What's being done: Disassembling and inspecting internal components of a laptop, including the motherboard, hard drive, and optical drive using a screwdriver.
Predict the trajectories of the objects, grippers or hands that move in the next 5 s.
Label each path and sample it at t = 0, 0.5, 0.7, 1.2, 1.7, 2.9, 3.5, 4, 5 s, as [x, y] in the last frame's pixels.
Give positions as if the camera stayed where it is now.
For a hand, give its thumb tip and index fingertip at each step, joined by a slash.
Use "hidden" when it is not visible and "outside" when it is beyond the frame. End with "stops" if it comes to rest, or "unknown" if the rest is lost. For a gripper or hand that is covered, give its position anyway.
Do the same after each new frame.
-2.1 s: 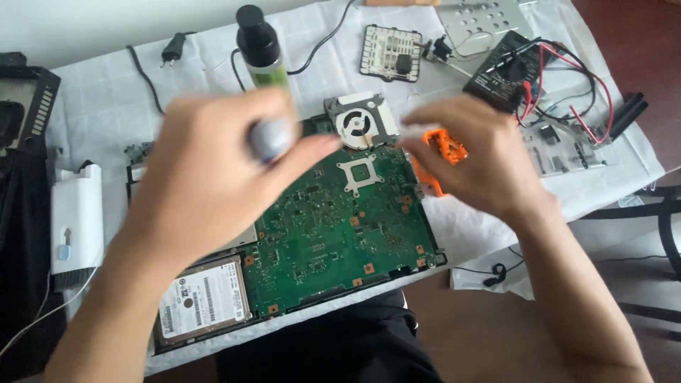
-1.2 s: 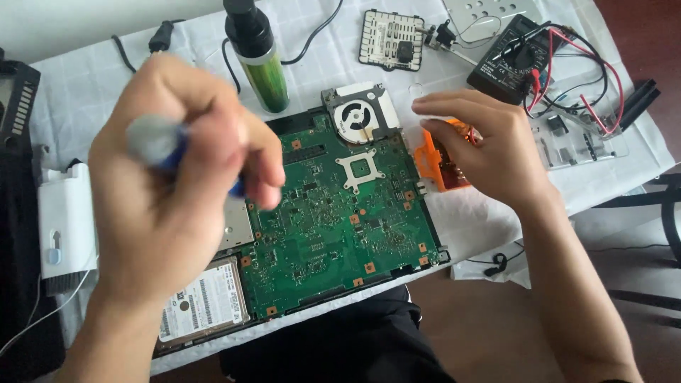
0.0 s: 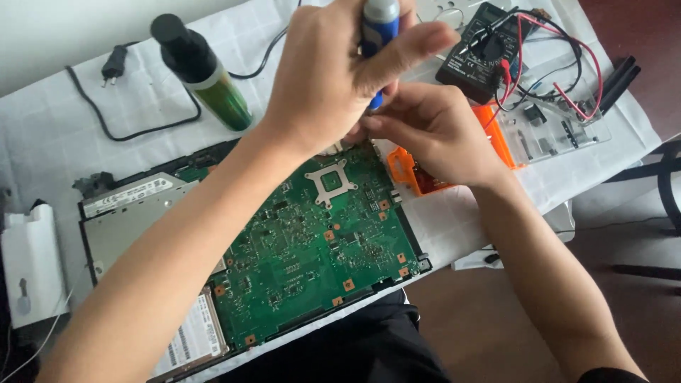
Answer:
blue-handled screwdriver: [378, 59] [379, 60] [378, 57] [368, 62] [380, 56] [405, 79] [384, 76] [342, 9] [340, 94]
left hand: [440, 49]/[400, 52] [445, 42]/[401, 50] [444, 44]/[406, 50] [427, 33]/[392, 54] [441, 37]/[404, 60] [442, 75]/[434, 34] [215, 143]/[184, 45] [62, 294]/[49, 265] [98, 260]/[68, 244]
right hand: [368, 128]/[352, 117] [367, 127]/[354, 120] [367, 126]/[354, 119] [363, 127]/[353, 115] [369, 127]/[362, 117] [386, 130]/[388, 121] [345, 108]/[356, 99] [324, 10]/[333, 51] [332, 55]/[334, 103]

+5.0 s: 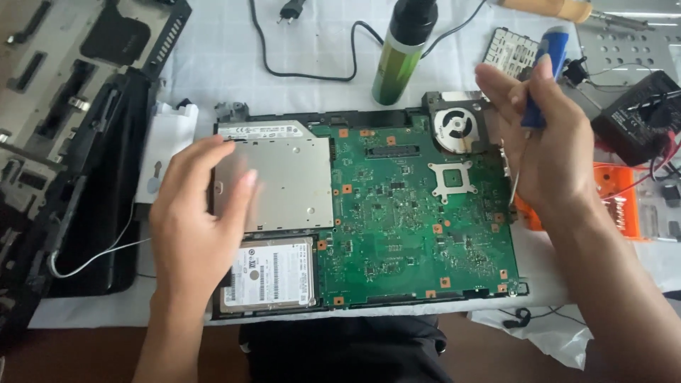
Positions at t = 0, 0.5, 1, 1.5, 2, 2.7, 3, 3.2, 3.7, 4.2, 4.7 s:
blue-handled screwdriver: [535, 104] [531, 111] [530, 123] [540, 114] [536, 117] [537, 111] [539, 113] [542, 114] [566, 103] [575, 110] [552, 96]
left hand: [245, 172]/[228, 146] [228, 158]/[215, 146] [226, 161]/[226, 161] [228, 164]/[230, 166] [230, 168]/[232, 172] [259, 168]/[255, 154] [371, 214]/[380, 169] [375, 216]/[387, 185] [285, 188]/[290, 173] [107, 168]/[79, 147] [90, 194]/[31, 149]
right hand: [547, 65]/[525, 111] [542, 68]/[517, 107] [550, 72]/[521, 108] [566, 67]/[504, 89] [563, 67]/[503, 91] [563, 62]/[499, 86] [567, 62]/[503, 84] [570, 65]/[506, 85] [616, 61]/[536, 83] [563, 81]/[547, 84] [591, 31]/[530, 86]

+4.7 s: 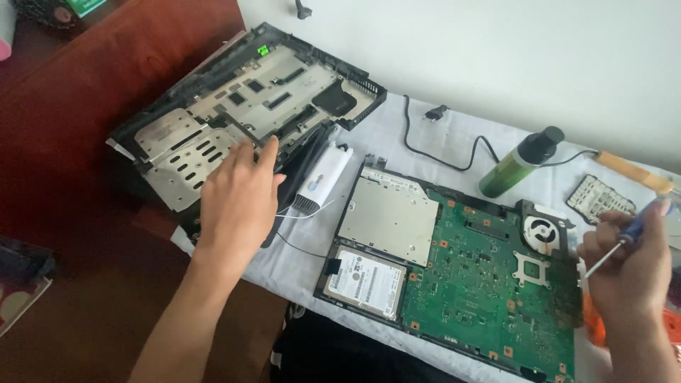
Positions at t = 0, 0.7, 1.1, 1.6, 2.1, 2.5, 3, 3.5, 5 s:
blue-handled screwdriver: [628, 236] [621, 234] [623, 238] [625, 241] [656, 227] [651, 217] [626, 143] [587, 133] [670, 237]
green spray bottle with black top: [519, 164] [519, 164] [519, 164] [519, 164] [519, 164] [519, 164] [572, 127] [548, 125] [476, 220]
laptop bottom cover with metal lining: [243, 119] [241, 120] [242, 118] [260, 115] [316, 136] [332, 146] [320, 147] [305, 135] [439, 159]
left hand: [282, 179]/[272, 141] [258, 170]/[273, 141] [267, 157]/[269, 143] [266, 140]/[282, 137] [343, 178]/[332, 196] [320, 181]/[310, 222] [306, 178]/[295, 220] [295, 156]/[278, 206] [493, 153]/[528, 200]
right hand: [667, 200]/[610, 223] [657, 202]/[603, 217] [657, 205]/[604, 221] [660, 210]/[605, 222] [648, 207]/[611, 211] [607, 189]/[632, 195] [553, 141]/[613, 129] [533, 134]/[583, 122] [656, 196]/[623, 206]

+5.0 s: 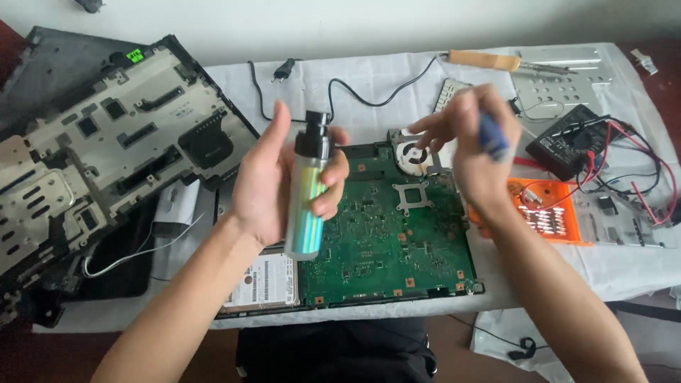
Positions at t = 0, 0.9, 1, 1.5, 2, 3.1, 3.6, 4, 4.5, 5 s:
blue-handled screwdriver: [487, 130] [477, 125] [478, 125] [481, 128] [494, 123] [488, 129] [490, 133] [499, 132] [510, 127] [542, 114]
green spray bottle with black top: [309, 189] [283, 173] [283, 173] hidden hidden [266, 246] [325, 253] [340, 209] [312, 179] [374, 139]
left hand: [287, 114]/[348, 148] [349, 160]/[307, 192] [349, 158]/[306, 194] [402, 170]/[350, 194] [437, 172]/[377, 191] [334, 229]/[290, 262] [413, 249]/[353, 268] [425, 213]/[372, 236] [386, 164]/[336, 200] [443, 135]/[399, 154]
right hand: [460, 95]/[447, 113] [455, 99]/[453, 118] [455, 100]/[452, 118] [456, 102]/[457, 117] [472, 94]/[468, 113] [464, 99]/[463, 116] [465, 103]/[456, 119] [474, 105]/[459, 111] [489, 99]/[473, 113] [527, 78]/[503, 98]

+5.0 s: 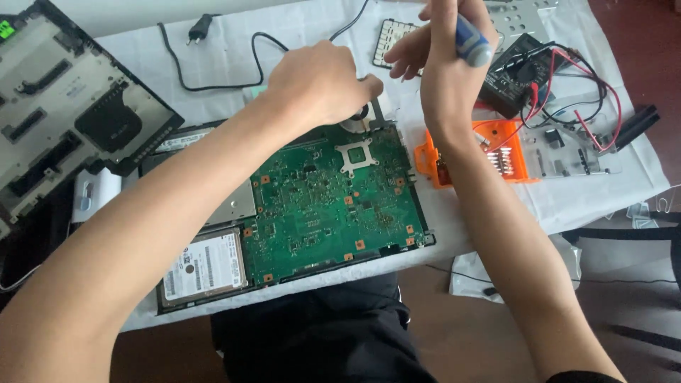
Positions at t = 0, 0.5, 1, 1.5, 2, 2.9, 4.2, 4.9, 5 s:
blue-handled screwdriver: [466, 37] [450, 37] [384, 64] [364, 73] [336, 94] [351, 62] [175, 111] [389, 36] [382, 37]
green spray bottle with black top: [303, 94] [248, 45] [247, 42] [213, 55] [207, 58] stops
laptop bottom cover with metal lining: [62, 117] [62, 117] [62, 117] [62, 117] [62, 117] [62, 117] outside [4, 163] [4, 163]
white cleaning brush: [94, 197] [94, 197] [94, 197] [94, 197] [94, 197] [94, 197] [94, 197] [95, 153] [101, 160]
left hand: [378, 80]/[332, 107] [276, 20]/outside [266, 34]/[246, 25] [229, 54]/[191, 28] [261, 111]/[248, 98] [254, 119]/[260, 108] [33, 163]/outside [111, 177]/[67, 155] [128, 181]/[64, 152]
right hand: outside/[427, 25] outside/[400, 15] [352, 42]/[361, 52] [329, 73]/[351, 64] [315, 102]/[318, 87] [337, 73]/[334, 50] [151, 130]/[149, 89] outside/[349, 58] [372, 1]/[341, 63]

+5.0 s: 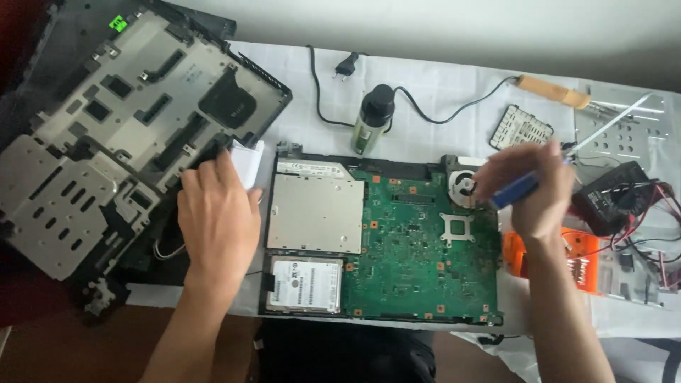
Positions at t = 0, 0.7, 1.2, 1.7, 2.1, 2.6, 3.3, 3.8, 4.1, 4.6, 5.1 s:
blue-handled screwdriver: [548, 168] [533, 146] [524, 163] [496, 193] [492, 185] [490, 185] [492, 187] [509, 184] [511, 183] [510, 186] [505, 188]
white cleaning brush: [245, 168] [357, 226] [379, 298] [364, 292] [362, 247] [415, 205] [411, 269] [436, 202] [464, 286] [482, 318] [477, 293]
left hand: [259, 191]/[222, 156] [380, 251]/[377, 207] [396, 309]/[407, 286] [383, 320]/[385, 290] [383, 279]/[380, 248] [433, 235]/[435, 210] [431, 294]/[433, 272] [451, 235]/[446, 196] [483, 310]/[482, 284] [499, 324]/[506, 303] [492, 304]/[497, 281]
right hand: [556, 142]/[492, 164] [539, 131]/[505, 109] [524, 150]/[484, 138] [471, 173]/[468, 148] [466, 160]/[465, 142] [464, 164]/[461, 147] [468, 167]/[464, 151] [478, 171]/[468, 152] [482, 176]/[472, 162] stops

